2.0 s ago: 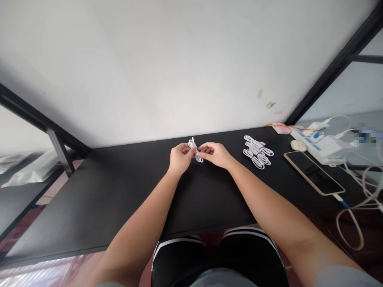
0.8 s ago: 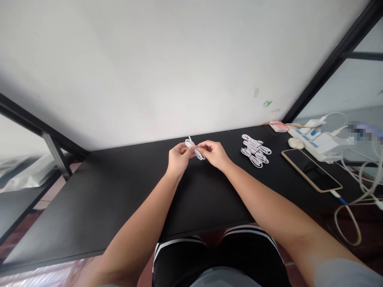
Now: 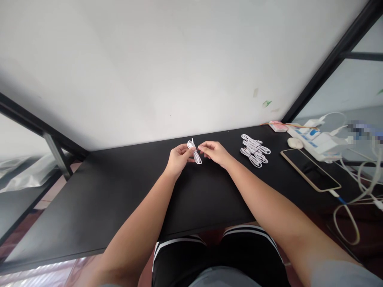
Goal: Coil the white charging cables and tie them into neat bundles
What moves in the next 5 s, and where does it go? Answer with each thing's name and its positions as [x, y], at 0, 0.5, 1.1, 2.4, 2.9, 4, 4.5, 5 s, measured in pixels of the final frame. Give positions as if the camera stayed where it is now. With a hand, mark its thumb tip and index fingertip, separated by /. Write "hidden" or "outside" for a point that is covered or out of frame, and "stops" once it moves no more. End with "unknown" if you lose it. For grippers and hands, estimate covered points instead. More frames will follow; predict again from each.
white charging cable: [194, 151] [162, 159] hidden [126, 180] stops
white charging cable: hidden hidden hidden hidden hidden [207, 149] [191, 155] [191, 156]
black twist tie: hidden hidden hidden hidden hidden [207, 149] [191, 157] [191, 156]
left hand: [196, 148]/[195, 148] [166, 161]/[162, 159] [152, 164]/[142, 158] [196, 165]/[189, 152] [195, 164]/[187, 152] [187, 154]/[189, 154] [195, 160]/[193, 154] [195, 159]/[193, 155]
right hand: [199, 147]/[198, 151] [201, 148]/[202, 152] [201, 150]/[201, 153] [203, 162]/[204, 149] [203, 162]/[204, 149] [205, 147]/[206, 143] [192, 155]/[191, 150] [195, 156]/[194, 156]

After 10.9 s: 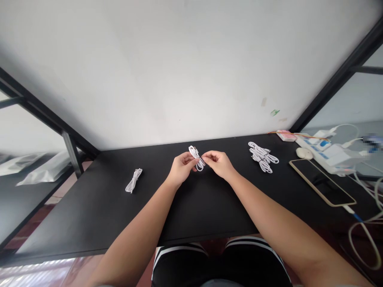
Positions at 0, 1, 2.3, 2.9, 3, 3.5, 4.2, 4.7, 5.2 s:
white charging cable: [197, 158] [199, 160] [204, 165] [194, 160] [190, 157] [193, 157] [200, 155] [209, 151] [209, 152]
left hand: [200, 159]/[200, 157] [202, 161]/[202, 160] [204, 166]/[207, 163] [196, 157]/[199, 155] [192, 154]/[196, 153] [194, 156]/[196, 157] [202, 158]/[204, 156] [204, 160]/[202, 149] [188, 157]/[182, 150]
right hand: [202, 159]/[201, 159] [203, 159]/[203, 160] [201, 161]/[201, 164] [211, 155]/[213, 161] [212, 155]/[215, 161] [202, 162]/[195, 163] [200, 159]/[198, 161] [209, 149]/[204, 152] [211, 148]/[206, 151]

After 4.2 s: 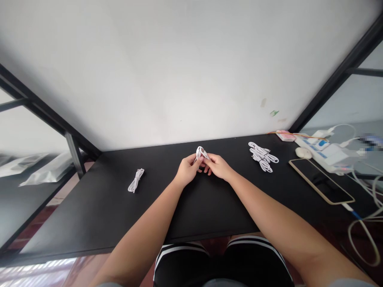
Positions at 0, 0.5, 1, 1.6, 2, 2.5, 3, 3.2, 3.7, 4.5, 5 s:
white charging cable: [201, 155] [210, 151] [210, 152] [208, 154] [204, 159] [203, 160] [201, 161] [200, 160] [199, 159] [202, 164] [203, 164]
left hand: [204, 158]/[206, 156] [205, 160]/[203, 149] [189, 157]/[183, 150] [178, 153]/[171, 151] [206, 160]/[203, 155] [203, 159]/[202, 156] [203, 160]/[198, 155] [200, 158]/[197, 156] [193, 157]/[194, 157] [178, 148]/[180, 157] [186, 148]/[190, 148]
right hand: [202, 158]/[199, 161] [210, 149]/[205, 152] [212, 148]/[207, 151] [209, 150]/[205, 154] [204, 153]/[201, 157] [205, 154]/[202, 160] [206, 154]/[204, 158] [208, 152]/[208, 158] [215, 146]/[213, 151] [233, 138]/[229, 141] [214, 146]/[209, 148]

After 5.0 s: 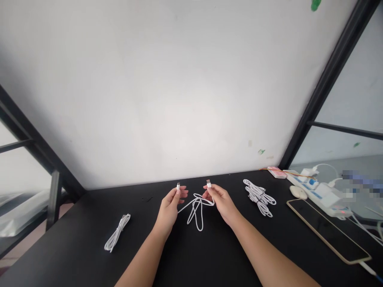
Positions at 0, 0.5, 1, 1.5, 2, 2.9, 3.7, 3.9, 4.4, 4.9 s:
left hand: [180, 190]/[184, 188] [185, 191]/[189, 188] [185, 191]/[188, 192] [187, 193]/[188, 192] [185, 192]/[189, 193] [185, 193]/[188, 192] [191, 199]/[189, 196] [190, 198]/[189, 196] [188, 196]/[189, 194] [186, 197]/[187, 200]
right hand: [208, 187]/[203, 188] [207, 188]/[203, 187] [207, 189]/[203, 188] [207, 188]/[204, 189] [208, 189]/[204, 189] [208, 191]/[205, 189] [214, 193]/[215, 205] [213, 193]/[214, 204] [208, 191]/[203, 198] [210, 191]/[209, 197]

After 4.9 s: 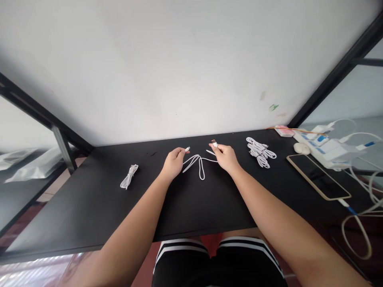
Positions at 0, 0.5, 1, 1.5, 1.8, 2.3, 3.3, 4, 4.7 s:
white charging cable: [198, 162] [199, 157] [194, 147] [184, 153] [190, 163] [195, 150] [180, 145] [185, 150] [185, 154]
left hand: [187, 150]/[189, 153] [183, 150]/[179, 160] [146, 143]/[153, 148] [135, 146]/[136, 148] [160, 136]/[166, 145] [196, 164]/[189, 164] [177, 144]/[177, 151] [187, 148]/[190, 146] [182, 143]/[190, 149]
right hand: [212, 145]/[210, 151] [224, 140]/[220, 141] [236, 137]/[232, 137] [237, 138]/[232, 138] [222, 139]/[222, 142] [216, 140]/[216, 147] [218, 142]/[220, 149] [209, 146]/[206, 154] [206, 146]/[200, 152]

